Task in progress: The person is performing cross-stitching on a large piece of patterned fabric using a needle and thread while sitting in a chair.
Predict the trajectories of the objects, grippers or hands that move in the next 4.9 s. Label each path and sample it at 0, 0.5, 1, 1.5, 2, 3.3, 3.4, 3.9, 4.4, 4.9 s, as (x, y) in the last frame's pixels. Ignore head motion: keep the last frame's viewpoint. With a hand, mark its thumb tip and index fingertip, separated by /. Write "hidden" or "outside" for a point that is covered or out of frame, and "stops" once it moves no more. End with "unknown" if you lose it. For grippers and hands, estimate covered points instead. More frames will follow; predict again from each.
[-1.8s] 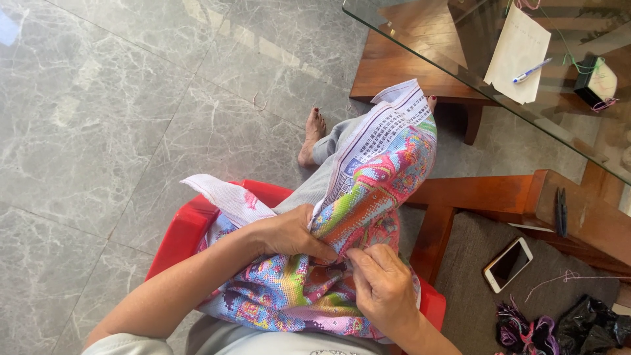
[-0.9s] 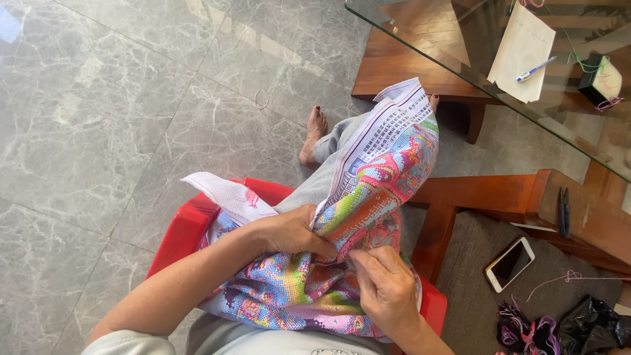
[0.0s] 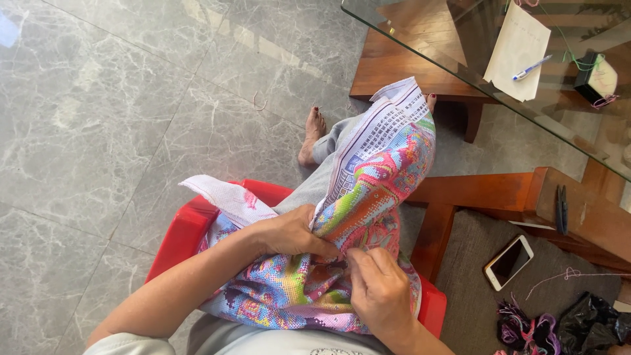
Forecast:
needle with pink thread: (347, 252) (347, 253) (348, 253) (350, 255) (348, 258) (493, 185) (477, 177) (385, 228) (383, 230) (349, 246)
left hand: (336, 257)/(327, 253) (337, 253)/(335, 247) (338, 254)/(338, 248) (341, 253)/(339, 248) (343, 256)/(342, 250) (327, 258)/(340, 239) (331, 255)/(343, 236) (334, 251)/(348, 236) (334, 252)/(347, 238) (336, 250)/(343, 243)
right hand: (353, 257)/(350, 251) (352, 259)/(348, 253) (351, 257)/(350, 252) (353, 258)/(352, 255) (352, 259)/(354, 258) outside (603, 155)/(608, 157) (359, 255)/(351, 247) (357, 254)/(350, 247) (356, 249)/(349, 249)

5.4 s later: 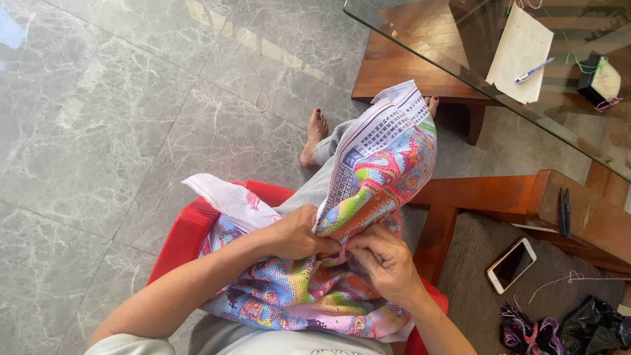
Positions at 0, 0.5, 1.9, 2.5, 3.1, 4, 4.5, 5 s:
needle with pink thread: (347, 248) (352, 248) (480, 298) (351, 245) (349, 243) (344, 249) stops
left hand: (339, 248)/(334, 238) (338, 255)/(344, 245) (337, 254)/(343, 238) (334, 260)/(336, 247) (330, 263)/(334, 249) (332, 255)/(333, 243) (337, 254)/(326, 242) (333, 252)/(331, 246)
right hand: (353, 248)/(348, 249) (356, 255)/(356, 248) (592, 346)/(584, 340) (357, 256)/(349, 248) (355, 253)/(346, 247) (351, 246)/(346, 246) stops

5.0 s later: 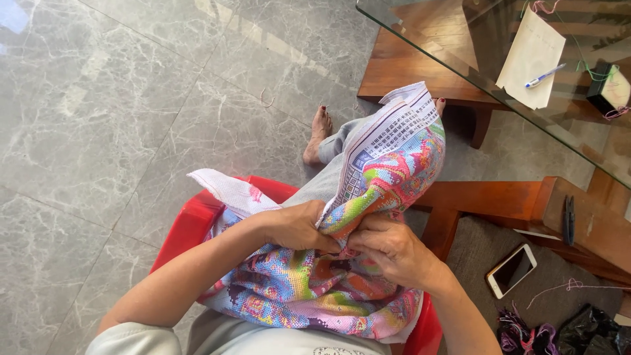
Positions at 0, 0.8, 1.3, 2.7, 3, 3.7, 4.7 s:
needle with pink thread: (348, 249) (352, 244) (363, 240) hidden (495, 284) (365, 243) (362, 245)
left hand: (338, 251)/(335, 245) (335, 249)/(331, 243) (341, 251)/(350, 239) (351, 249)/(348, 229) (352, 251)/(348, 235) (339, 257)/(347, 241) (338, 258)/(347, 243)
right hand: (358, 243)/(348, 249) (362, 243)/(358, 240) (372, 246)/(370, 237) unknown

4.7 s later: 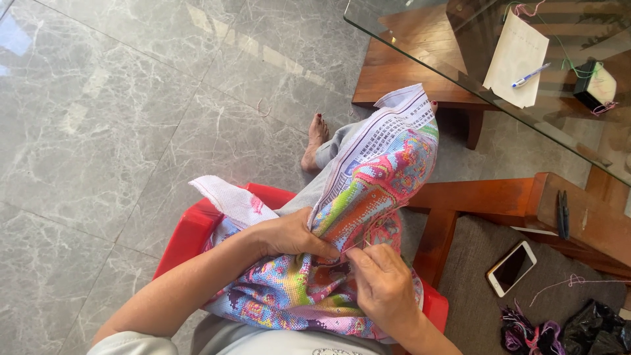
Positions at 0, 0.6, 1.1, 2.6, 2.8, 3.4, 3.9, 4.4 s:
needle with pink thread: (361, 244) (349, 253) (353, 256) hidden (441, 321) (365, 258) (361, 257) (360, 259)
left hand: (339, 258)/(347, 243) (339, 257)/(335, 245) (341, 258)/(342, 250) (333, 272)/(345, 251) (338, 266)/(348, 245) (337, 267)/(343, 251) (336, 268)/(342, 251) (343, 261)/(348, 244)

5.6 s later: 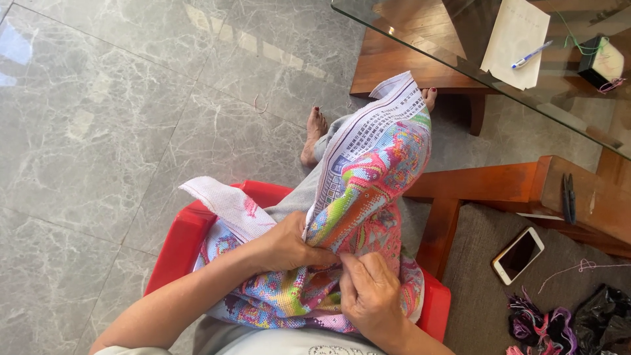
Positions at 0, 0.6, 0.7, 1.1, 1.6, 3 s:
left hand: (338, 258)/(330, 251) (331, 260)/(321, 249) (330, 258)/(325, 245) (328, 257)/(325, 246) (329, 258)/(327, 246) (333, 261)/(339, 241)
right hand: (352, 263)/(343, 254) (351, 253)/(343, 251) (350, 250)/(344, 248) (347, 246)/(341, 252) (345, 248)/(341, 253) (348, 252)/(341, 253)

